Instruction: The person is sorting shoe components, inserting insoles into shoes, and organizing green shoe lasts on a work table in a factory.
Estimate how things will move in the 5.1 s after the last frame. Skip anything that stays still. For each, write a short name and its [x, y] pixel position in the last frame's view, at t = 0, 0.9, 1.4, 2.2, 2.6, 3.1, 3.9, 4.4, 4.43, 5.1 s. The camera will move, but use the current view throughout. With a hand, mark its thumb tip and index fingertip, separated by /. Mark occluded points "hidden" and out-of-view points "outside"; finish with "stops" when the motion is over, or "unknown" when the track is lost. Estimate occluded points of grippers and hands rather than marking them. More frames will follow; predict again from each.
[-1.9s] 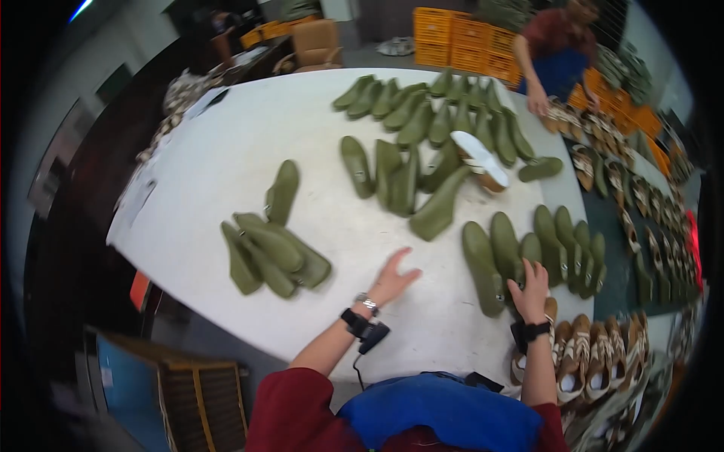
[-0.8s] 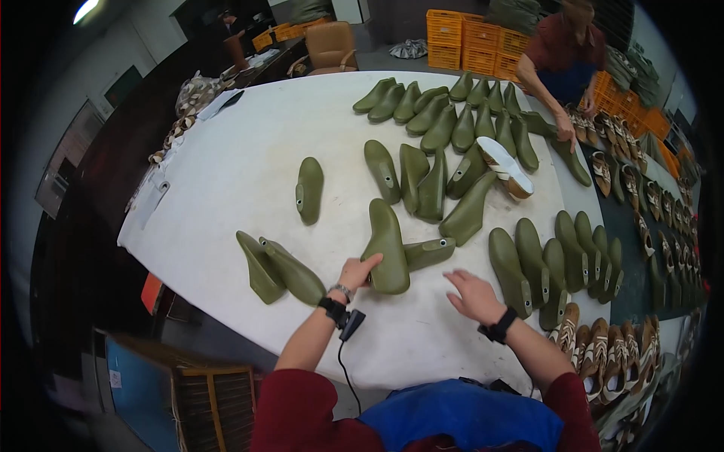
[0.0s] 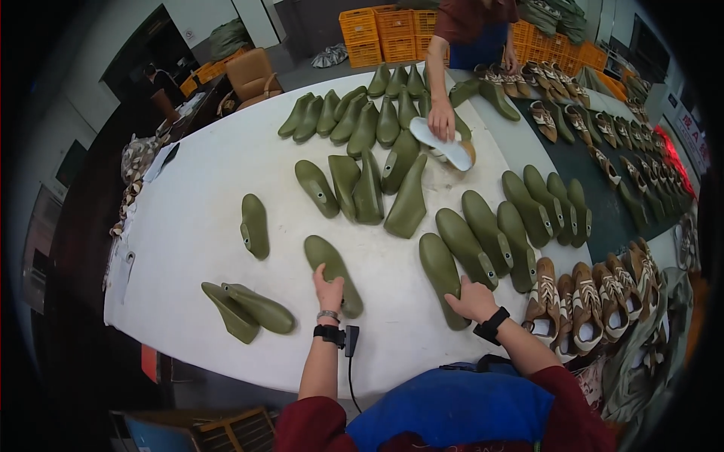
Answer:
green shoe last: [442, 279] [471, 251] [468, 245] [473, 251] stops
green shoe last: [333, 273] [444, 255] stops
green shoe last: [261, 308] [261, 308] [278, 288] [418, 271] stops
green shoe last: [232, 314] [232, 314] [232, 314] [226, 308] [261, 308] [397, 302] stops
green shoe last: [255, 226] [255, 226] [255, 226] [255, 226] [255, 226] [255, 226] [299, 174] [294, 228] [292, 237] [336, 284]
green shoe last: [317, 188] [317, 188] [317, 188] [317, 188] [317, 188] [317, 188] [324, 176] [321, 239] [321, 250] [377, 305]
green shoe last: [465, 245] [493, 227] stops
left hand: [344, 280]/[331, 268] [434, 258]/[412, 238] [277, 291]/[270, 279] [260, 290]/[233, 279] [278, 318]/[252, 309] [331, 248]/[312, 229] [328, 191]/[310, 193] [308, 256]/[293, 258] [308, 267]/[293, 269] [363, 313]/[343, 306]
right hand: [447, 298]/[464, 286] [477, 270]/[486, 250] [469, 272]/[481, 254] [483, 269]/[491, 250] [482, 270]/[491, 250] [480, 274]/[490, 253] [476, 279]/[488, 258] [473, 275]/[485, 256] [473, 275]/[485, 256] [488, 317]/[492, 292]

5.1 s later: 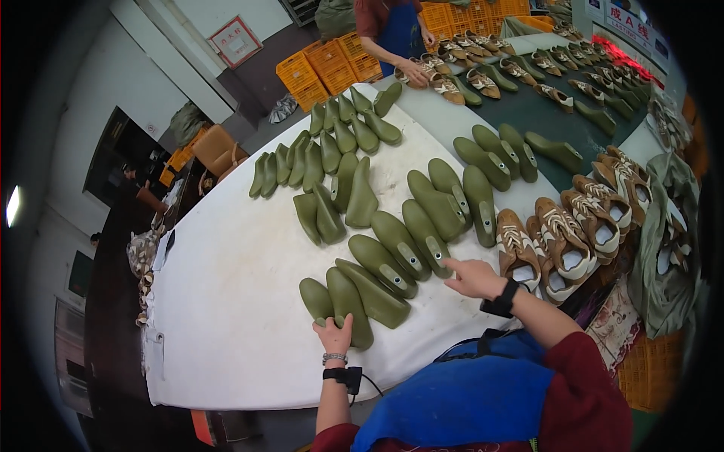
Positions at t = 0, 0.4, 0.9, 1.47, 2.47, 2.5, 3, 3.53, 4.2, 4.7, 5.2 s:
green shoe last: [317, 301] [324, 316] [324, 316] [324, 316] [324, 316] [324, 316] [324, 316] [324, 316] [324, 316] hidden hidden
green shoe last: [307, 217] [307, 217] [306, 221] [398, 222] [453, 243] [450, 244] [465, 253] stops
green shoe last: [328, 215] [328, 215] [328, 215] [328, 215] [328, 215] [328, 215] [328, 215] [328, 215] [328, 215] [326, 219] [358, 248]
green shoe last: [344, 182] [344, 182] [344, 182] [344, 182] [344, 182] [344, 182] [344, 182] [342, 188] [431, 219] [432, 226] [432, 231]
green shoe last: [361, 195] [361, 195] [361, 195] [361, 195] [357, 190] [351, 191] [419, 235] [405, 251] [413, 269] stops
left hand: [349, 318]/[332, 318] [328, 249]/[313, 238] [316, 239]/[307, 241] [354, 220]/[362, 218] [370, 216]/[343, 188] [363, 210]/[337, 189] [383, 236]/[374, 217] [344, 199]/[337, 206] [386, 227]/[388, 227] [331, 224]/[322, 224] [353, 246]/[338, 234]
right hand: [450, 283]/[445, 260] [495, 309]/[484, 295] [489, 289]/[482, 278] [457, 229]/[457, 188] [462, 248]/[460, 218] [463, 249]/[460, 219] [436, 254]/[432, 225] [435, 280]/[426, 256] [434, 236]/[435, 209] [458, 277]/[452, 250] [517, 288]/[518, 266]

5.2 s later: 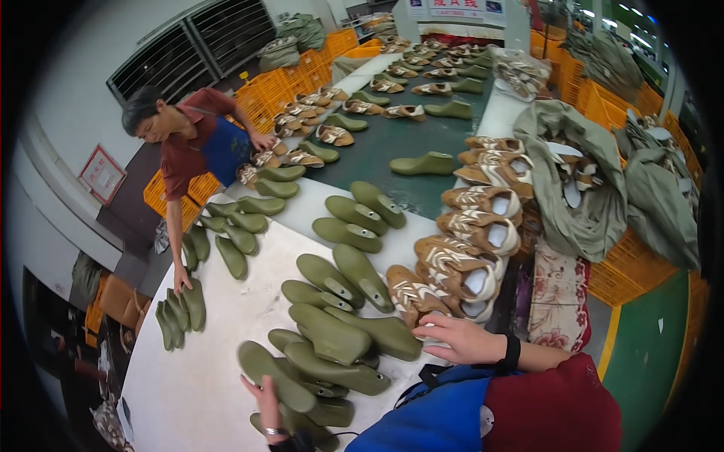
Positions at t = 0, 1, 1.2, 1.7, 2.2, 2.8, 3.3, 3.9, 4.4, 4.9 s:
green shoe last: [275, 376] [307, 399] [320, 405] [373, 208] [401, 180] [401, 178] [401, 181] [409, 164] stops
green shoe last: [423, 165] [423, 165] [423, 165] [423, 165] [423, 165] [429, 131] [432, 127] [436, 117] stops
brown sneaker upper with white stripes: [496, 172] [496, 172] [496, 172] [496, 172] [496, 172] [496, 172] [496, 172] [500, 162] [511, 139] [483, 103]
brown sneaker upper with white stripes: [483, 203] [483, 203] [483, 203] [483, 203] [483, 203] [483, 203] [483, 203] [483, 203] [498, 178] [483, 170]
left hand: [270, 377]/[253, 369] [320, 401]/[290, 411] [316, 404]/[317, 400] [352, 219]/[368, 210] [413, 186]/[387, 180] [413, 187]/[392, 182] [411, 185]/[390, 182] [469, 182]/[459, 173] [518, 184]/[509, 170] [500, 165]/[494, 163]
right hand: [430, 351]/[420, 332] [496, 99]/[489, 98] [498, 115]/[491, 114] [466, 83]/[461, 82] [442, 156]/[426, 151] [439, 134]/[428, 130] [443, 133]/[432, 126] [534, 162]/[523, 158] [525, 138]/[520, 138] [503, 86]/[502, 91]

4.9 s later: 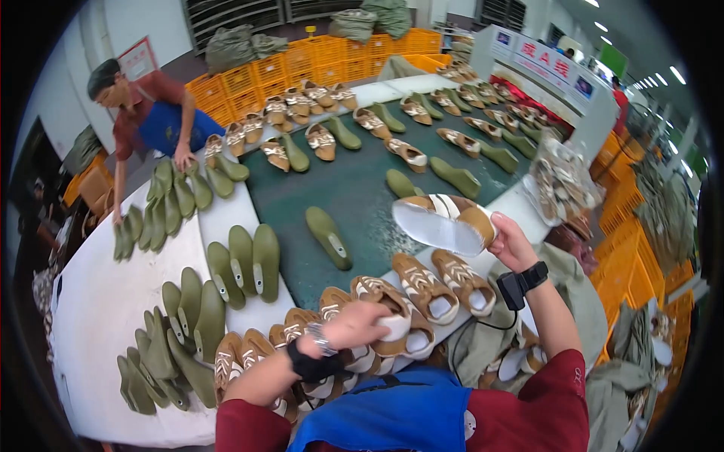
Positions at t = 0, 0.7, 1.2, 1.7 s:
brown sneaker upper with white stripes: [447, 223] [372, 176] stops
brown sneaker upper with white stripes: [382, 307] [292, 210] stops
left hand: [385, 329]/[389, 316] [301, 235]/[299, 226] [263, 258]/[263, 236] [262, 414]/[248, 385]
right hand: [496, 214]/[489, 220] [383, 195]/[378, 186] [392, 222]/[383, 215] [394, 359]/[379, 349]

